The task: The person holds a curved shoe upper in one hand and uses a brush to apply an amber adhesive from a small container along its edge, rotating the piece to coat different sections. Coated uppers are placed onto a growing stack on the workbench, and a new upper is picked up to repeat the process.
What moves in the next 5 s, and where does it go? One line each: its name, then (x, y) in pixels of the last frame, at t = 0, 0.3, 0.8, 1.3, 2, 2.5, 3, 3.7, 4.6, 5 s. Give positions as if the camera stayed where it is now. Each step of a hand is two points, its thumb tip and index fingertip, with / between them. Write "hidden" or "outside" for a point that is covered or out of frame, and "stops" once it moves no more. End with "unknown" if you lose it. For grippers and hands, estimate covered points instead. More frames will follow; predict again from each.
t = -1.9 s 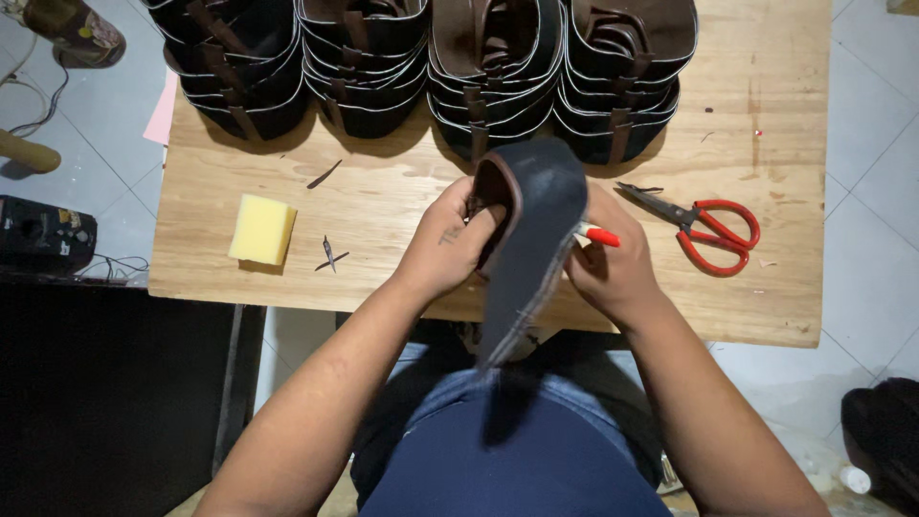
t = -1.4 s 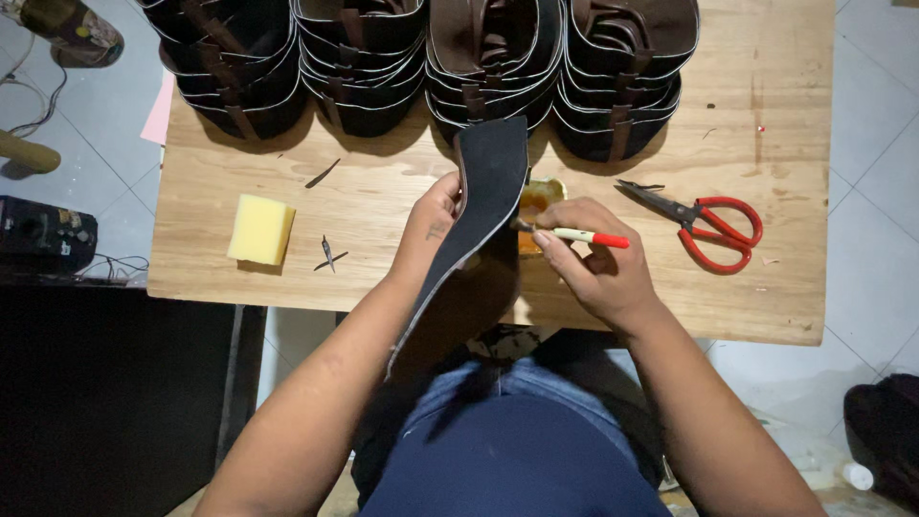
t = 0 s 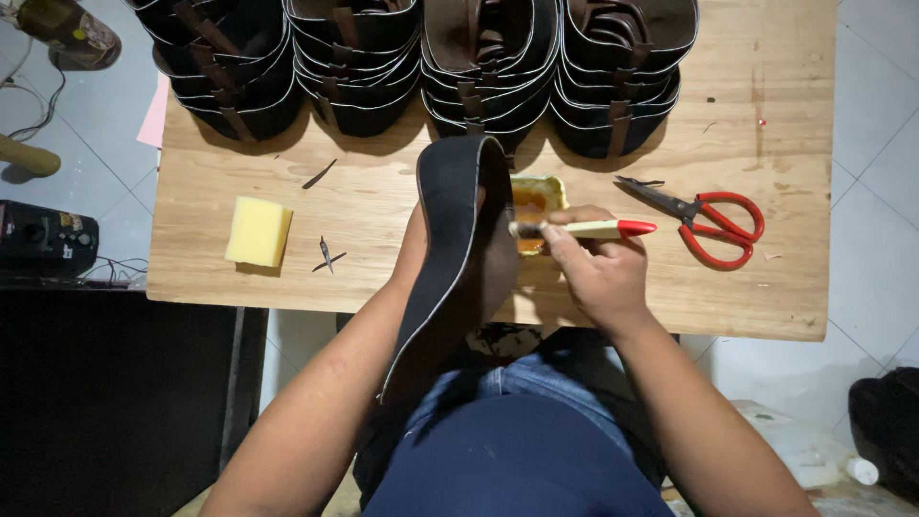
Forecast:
black and brown shoe upper: (457, 258) (466, 259) (455, 273) (453, 269) (463, 306) (458, 300) (463, 301) (427, 285) (468, 274) (473, 264)
red-tipped glue brush: (586, 230) (572, 230) (577, 227) (584, 228) (582, 231) (591, 231) (579, 238) (555, 212) (617, 227) (613, 200)
left hand: (479, 199)/(486, 202) (497, 216)/(488, 172) (507, 246)/(504, 213) (489, 235)/(483, 204) (498, 291)/(496, 263) (495, 260)/(507, 234) (504, 266)/(504, 231) (446, 265)/(443, 252) (504, 260)/(513, 222) (510, 257)/(522, 217)
right hand: (555, 236)/(556, 225) (545, 230)/(550, 214) (547, 236)/(550, 225) (547, 229)/(552, 219) (550, 243)/(552, 233) (551, 234)/(555, 222) (548, 250)/(548, 240) (538, 222)/(542, 207) (581, 228)/(582, 216) (582, 206)/(579, 196)

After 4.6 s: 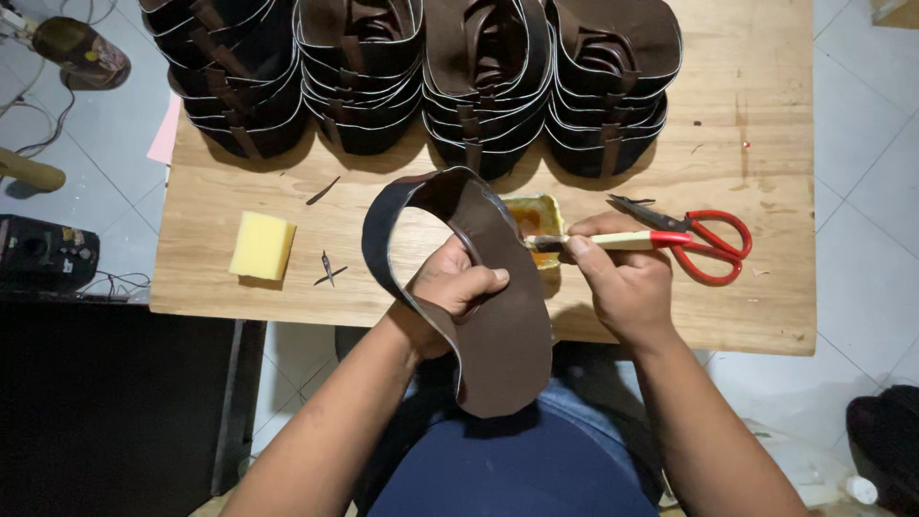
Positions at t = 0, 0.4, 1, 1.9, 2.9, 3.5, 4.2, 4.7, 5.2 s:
black and brown shoe upper: (467, 287) (471, 277) (451, 265) (446, 247) (438, 233) (396, 237) (450, 261) (421, 279) (425, 282)
red-tipped glue brush: (610, 241) (606, 216) (606, 231) (607, 226) (605, 221) (585, 236) (603, 222) (610, 225) (599, 231)
left hand: (501, 273)/(510, 236) (507, 270)/(519, 232) (492, 258)/(488, 220) (487, 234)/(505, 223) (483, 225)/(493, 212) (437, 244)/(449, 239) (490, 271)/(513, 272) (478, 282)/(487, 300) (483, 278)/(494, 302)
right hand: (576, 242)/(576, 231) (576, 222)/(573, 212) (580, 233)/(578, 223) (575, 229)/(574, 217) (576, 230)/(573, 225) (568, 242)/(571, 228) (569, 235)/(567, 221) (576, 239)/(577, 228) (568, 245)/(569, 234)

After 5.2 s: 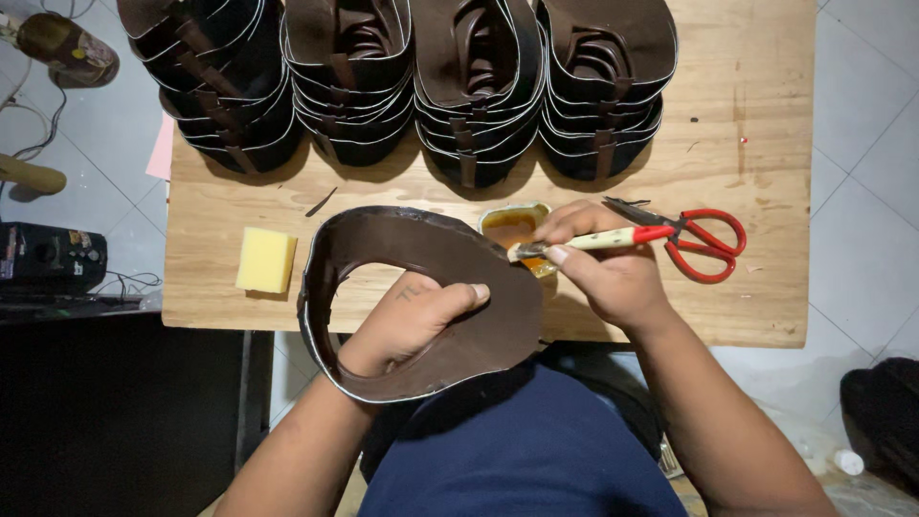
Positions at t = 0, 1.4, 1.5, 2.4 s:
black and brown shoe upper: (425, 296) (373, 287) (375, 289) (405, 310)
red-tipped glue brush: (593, 241) (561, 234) (576, 244) (608, 242)
left hand: (480, 290)/(492, 312) (425, 247)/(440, 237) (427, 251)/(442, 244) (467, 279)/(486, 302)
right hand: (562, 256)/(564, 245) (539, 244)/(547, 226) (557, 248)/(564, 231) (566, 249)/(570, 240)

